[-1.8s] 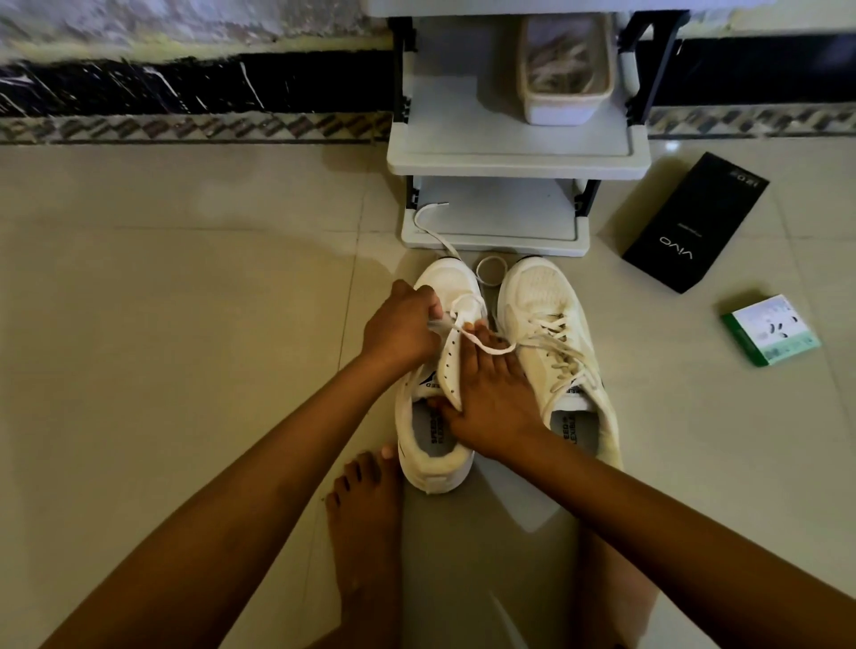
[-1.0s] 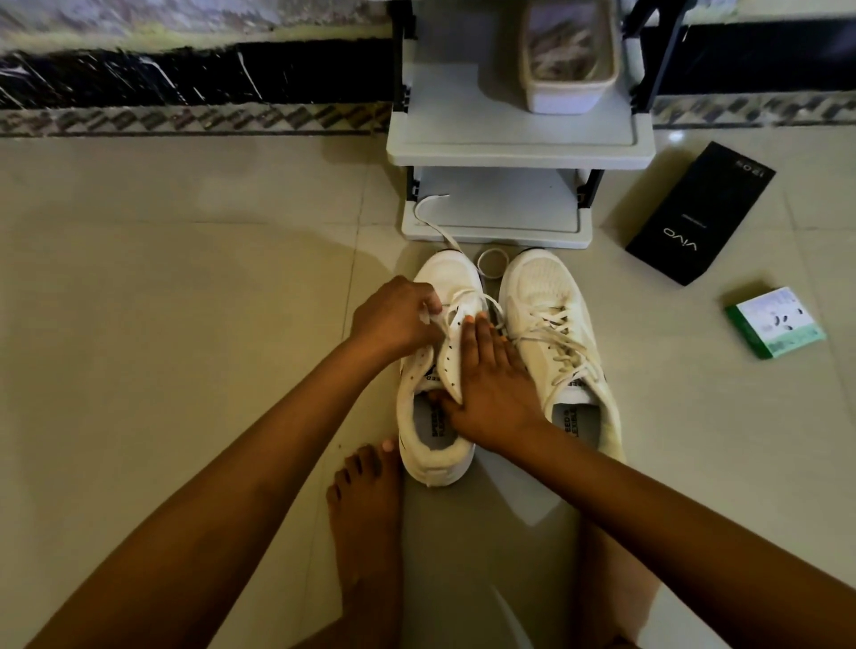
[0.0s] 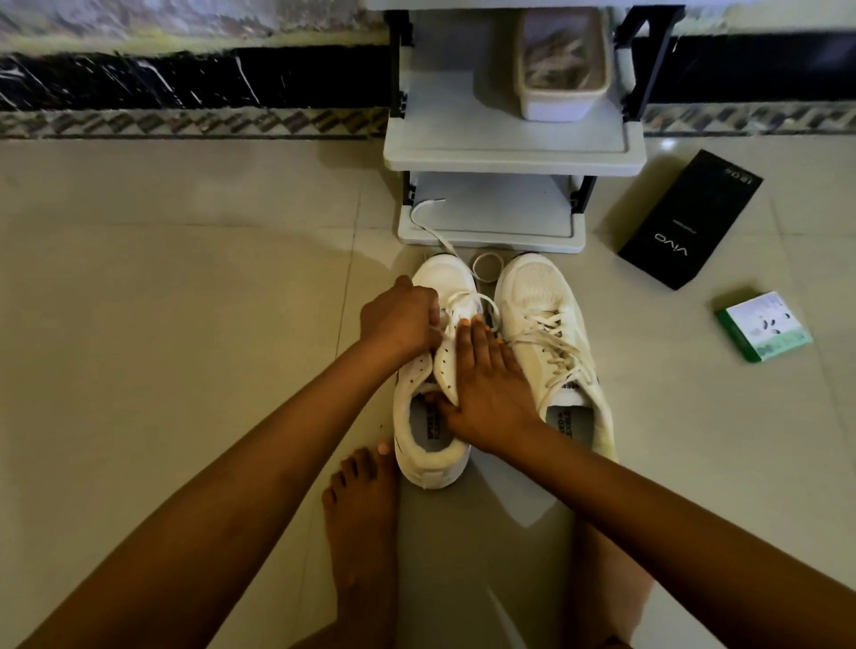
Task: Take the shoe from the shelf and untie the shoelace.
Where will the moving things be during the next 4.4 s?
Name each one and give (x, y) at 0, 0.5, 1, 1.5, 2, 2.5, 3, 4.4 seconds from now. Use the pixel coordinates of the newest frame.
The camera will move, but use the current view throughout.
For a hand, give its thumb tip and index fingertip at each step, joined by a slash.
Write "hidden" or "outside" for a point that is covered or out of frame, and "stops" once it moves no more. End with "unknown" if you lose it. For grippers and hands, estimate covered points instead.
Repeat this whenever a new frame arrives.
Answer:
white shoelace: (463, 294) (471, 281) (470, 289) (465, 284) (467, 289) (471, 285) (462, 266) (455, 261)
left hand: (439, 333)/(436, 316) (453, 308)/(452, 287) (449, 308)/(449, 305) (437, 311)/(436, 304) (443, 327)/(443, 305) (434, 315)/(435, 321) (440, 256)/(445, 236) (447, 381)/(429, 316)
right hand: (425, 385)/(466, 312) (423, 384)/(466, 312) (424, 384)/(467, 312) (423, 385)/(467, 312) (425, 383)/(465, 313) (427, 383)/(467, 314) (418, 393)/(462, 313) (463, 304)/(475, 291)

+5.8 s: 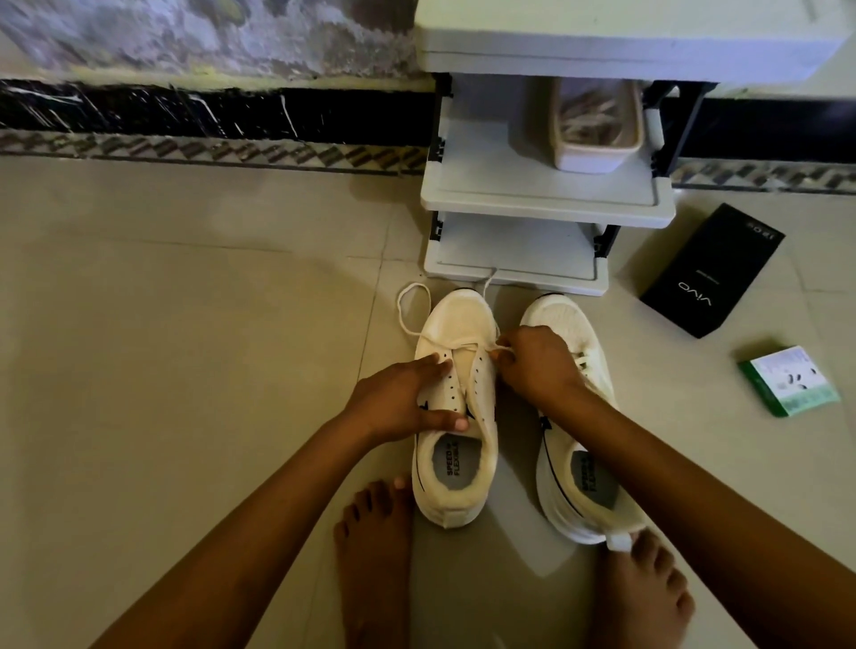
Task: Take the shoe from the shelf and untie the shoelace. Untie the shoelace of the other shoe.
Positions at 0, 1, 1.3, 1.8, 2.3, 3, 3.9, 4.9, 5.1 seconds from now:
white sneaker: (456, 407) (456, 404) (456, 406) (455, 405) (456, 405) (456, 405) (459, 406) (475, 409) (484, 437)
white shoelace: (471, 344) (488, 331) (487, 345) (499, 322) (497, 260) (500, 338) (580, 266) (701, 444) (722, 466)
left hand: (469, 420)/(453, 349) (470, 418)/(457, 352) (470, 419)/(455, 352) (468, 420)/(453, 352) (468, 417)/(454, 352) (468, 420)/(453, 352) (475, 417)/(455, 347) (489, 385)/(504, 345) (510, 416)/(522, 378)
right hand: (493, 346)/(499, 346) (483, 322)/(485, 319) (480, 345)/(491, 337) (492, 314)/(492, 317) (493, 241)/(491, 244) (494, 338)/(498, 343) (588, 251)/(569, 261) (742, 450)/(725, 435) (775, 494)/(747, 478)

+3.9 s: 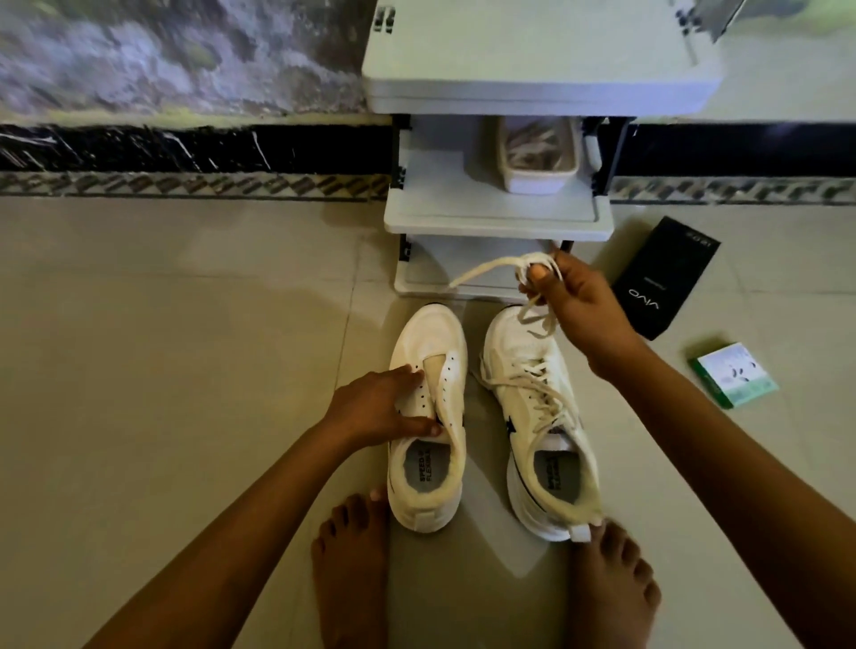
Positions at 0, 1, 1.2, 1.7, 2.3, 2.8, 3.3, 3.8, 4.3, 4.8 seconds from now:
white sneaker: (428, 415) (430, 408) (437, 424) (404, 407) stops
white sneaker: (540, 420) (540, 420) (540, 420) (540, 424) (554, 417) (527, 416) stops
white shoelace: (530, 278) (643, 431) (657, 444) (648, 427) stops
white shoelace: (534, 388) (534, 388) (534, 388) (534, 388) (566, 383) (541, 396) (528, 393) (527, 387) (528, 382) (534, 388)
left hand: (443, 425)/(424, 360) (453, 392)/(466, 355) (471, 419)/(481, 383) (534, 445)/(526, 407) (481, 410)/(491, 402) (539, 415)/(533, 390) (510, 405)/(503, 392) (516, 423)/(518, 391) (514, 420)/(528, 402) (542, 415)/(543, 424)
right hand: (532, 264)/(517, 274) (686, 439)/(673, 426) (713, 475)/(690, 463) (569, 449)/(573, 407) (604, 421)/(595, 413) (557, 426)/(567, 389) (546, 435)/(570, 408) (547, 435)/(549, 407) (530, 428)/(541, 381) (540, 432)/(547, 392)

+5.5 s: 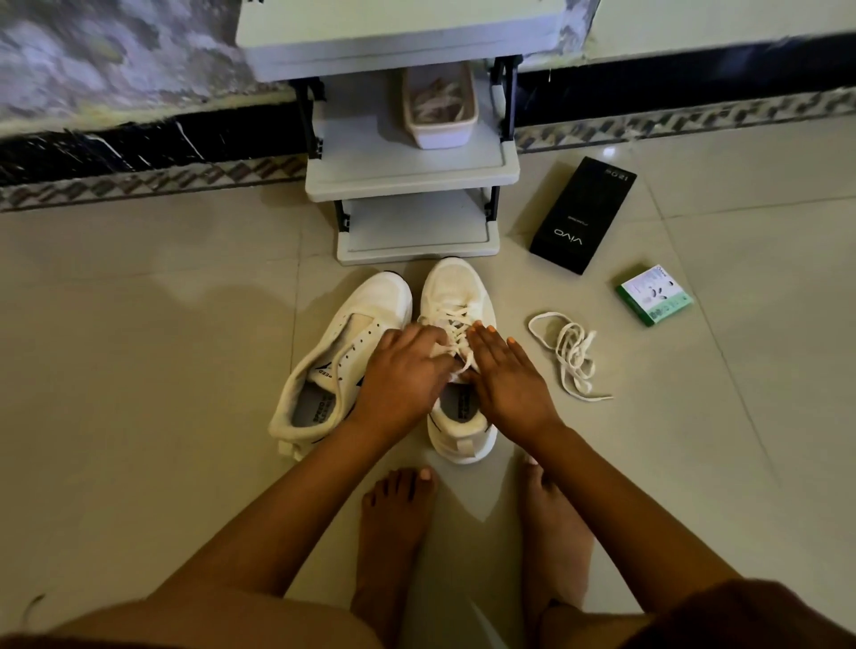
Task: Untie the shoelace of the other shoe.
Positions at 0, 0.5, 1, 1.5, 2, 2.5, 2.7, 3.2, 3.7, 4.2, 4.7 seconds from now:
white shoelace: (456, 337) (461, 354) (463, 348) (472, 353) (486, 363) (474, 365) (478, 364) (476, 363) (473, 361) stops
left hand: (446, 368)/(448, 368) (450, 367)/(460, 352) (471, 361)/(474, 345) (489, 359)/(494, 359) (474, 370)/(475, 366) (454, 367)/(462, 352) (460, 356)/(470, 356) (445, 375)/(447, 373) (440, 374)/(425, 353) (439, 375)/(427, 340) (436, 378)/(443, 354)
right hand: (468, 370)/(470, 328) (469, 372)/(468, 323) (463, 371)/(463, 327) (462, 369)/(462, 339) (458, 370)/(459, 349) (453, 382)/(461, 336) (460, 379)/(468, 336) (455, 374)/(463, 327) stops

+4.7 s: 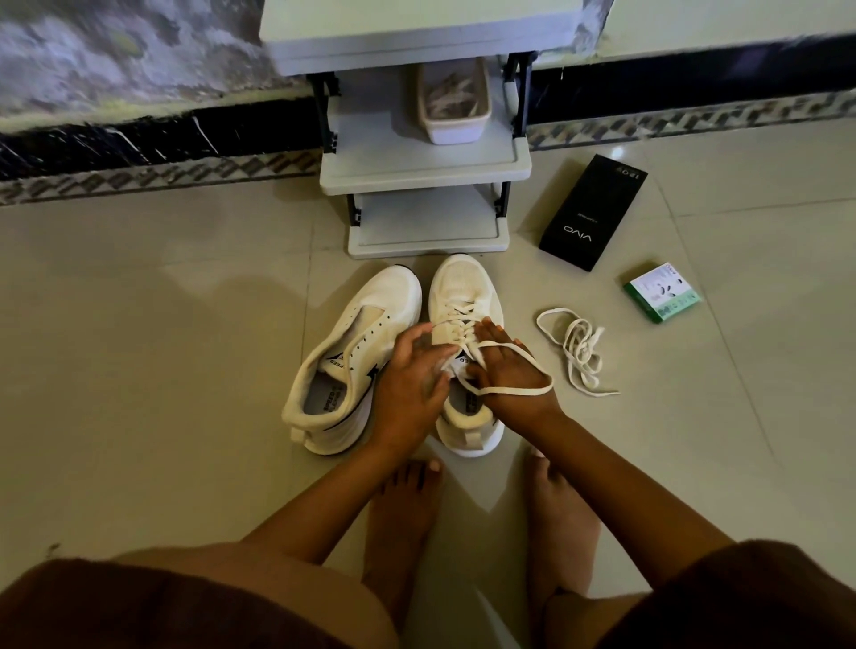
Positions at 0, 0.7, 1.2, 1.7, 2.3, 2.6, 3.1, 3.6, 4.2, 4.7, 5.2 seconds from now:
white shoelace: (479, 351) (461, 294) (457, 332) (451, 326) (463, 335) (461, 341) (463, 335) (465, 331) (455, 338) (452, 341) (465, 327)
left hand: (446, 370)/(453, 347) (439, 249)/(433, 238) (460, 375)/(455, 328) (463, 374)/(453, 335) (455, 383)/(452, 340) (462, 383)/(459, 346) (462, 382)/(458, 343) (465, 380)/(457, 339) (464, 383)/(454, 348) stops
right hand: (463, 363)/(476, 318) (466, 361)/(477, 326) (477, 381)/(491, 356) (462, 365)/(467, 348) (466, 353)/(473, 357) (464, 357)/(463, 351) (461, 347)/(461, 348) (473, 331)/(477, 336) (465, 359)/(472, 360) (464, 386)/(464, 366) (465, 334)/(471, 334)

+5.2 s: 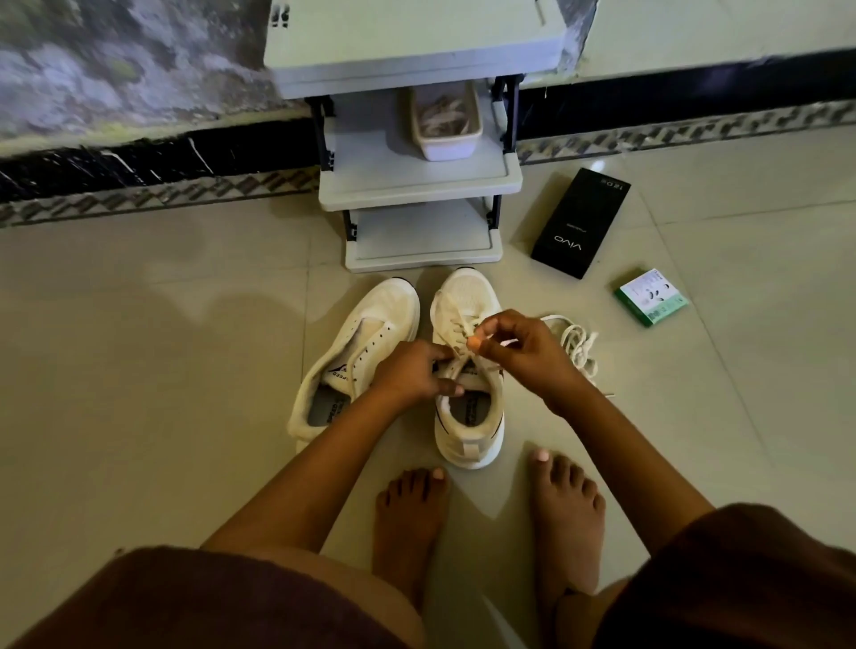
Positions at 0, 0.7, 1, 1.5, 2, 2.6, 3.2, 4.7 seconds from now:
white shoelace: (465, 335) (469, 339) (470, 338) (479, 308) (469, 338) (472, 329) (471, 330) (474, 338)
left hand: (466, 389)/(459, 356) (465, 391)/(458, 356) (465, 390)/(458, 356) (468, 390)/(454, 347) (458, 362)/(444, 367) (460, 357)/(464, 331) (460, 357)/(458, 349) (483, 348)/(482, 332)
right hand: (465, 342)/(471, 341) (474, 368)/(478, 360) (471, 351)/(471, 351) (505, 277)/(495, 274) (479, 364)/(483, 344) (467, 375)/(480, 335) (467, 374)/(480, 333) (460, 375)/(473, 336)

